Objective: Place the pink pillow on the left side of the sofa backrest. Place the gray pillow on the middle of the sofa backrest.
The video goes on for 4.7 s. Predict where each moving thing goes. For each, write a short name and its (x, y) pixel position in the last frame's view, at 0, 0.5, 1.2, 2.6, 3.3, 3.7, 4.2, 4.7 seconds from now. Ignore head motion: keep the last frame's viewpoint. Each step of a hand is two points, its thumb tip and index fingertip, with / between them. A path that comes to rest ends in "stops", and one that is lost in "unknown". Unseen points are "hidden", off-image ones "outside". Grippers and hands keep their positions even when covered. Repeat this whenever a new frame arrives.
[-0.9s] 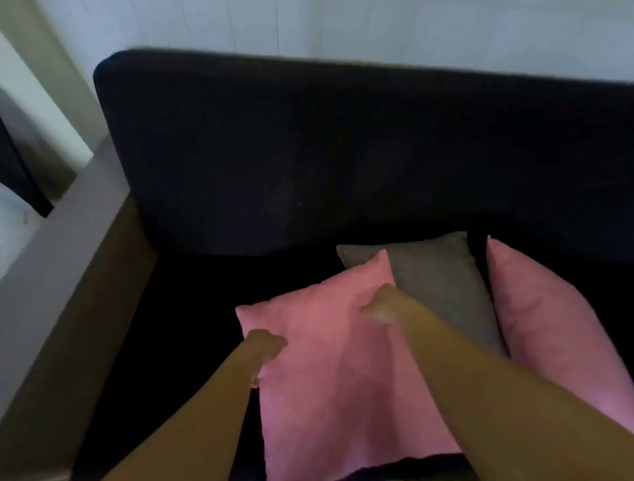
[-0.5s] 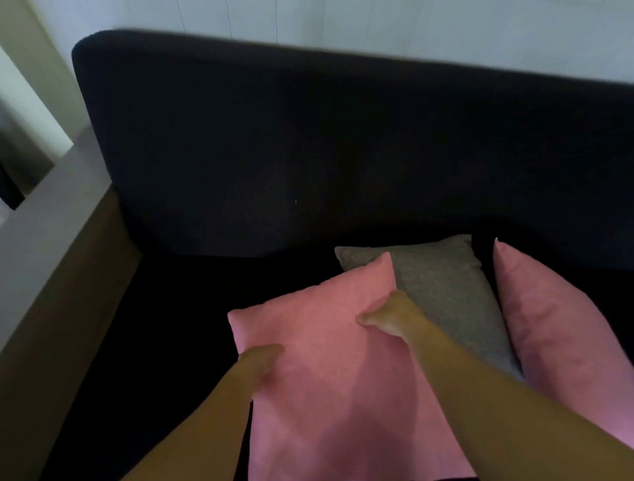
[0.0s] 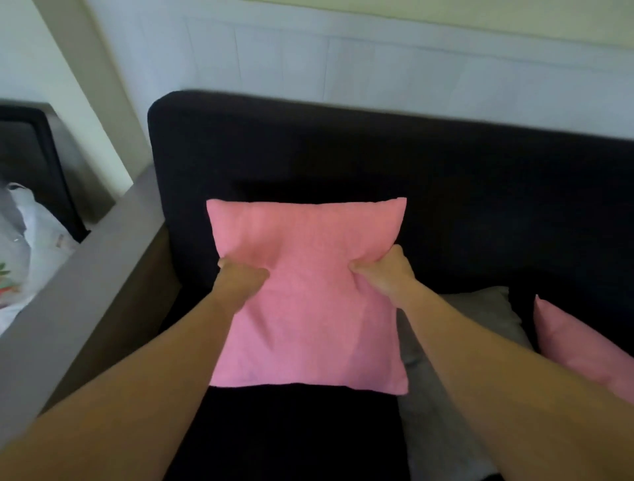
pink pillow: (309, 295) (269, 285) (271, 284) (290, 287) stops
gray pillow: (456, 382) (456, 382) (456, 382) (478, 380) (487, 332) (471, 298) (448, 294) (443, 295)
left hand: (266, 273)/(231, 265) (230, 277)/(196, 258) (254, 276)/(224, 248) (456, 325)/(415, 320) (474, 307)/(425, 271) (466, 286)/(423, 252) (454, 283)/(408, 254) (464, 279)/(417, 261)
right hand: (345, 262)/(376, 251) (305, 264)/(336, 250) (304, 260)/(344, 241) (503, 323)/(515, 326) (540, 313)/(544, 300) (534, 295)/(545, 279) (513, 289)/(529, 272) (525, 287)/(541, 276)

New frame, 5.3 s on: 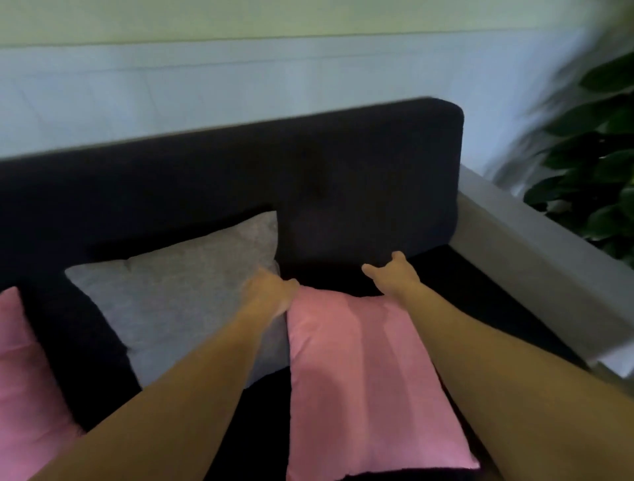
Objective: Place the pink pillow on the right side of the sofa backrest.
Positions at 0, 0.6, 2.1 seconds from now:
pink pillow: (365, 382) (373, 379) (404, 241)
left hand: (293, 279)/(276, 281) (324, 334)/(280, 328) (369, 244)/(333, 238)
right hand: (364, 265)/(391, 256) (408, 338)/(426, 344) (415, 230)/(428, 228)

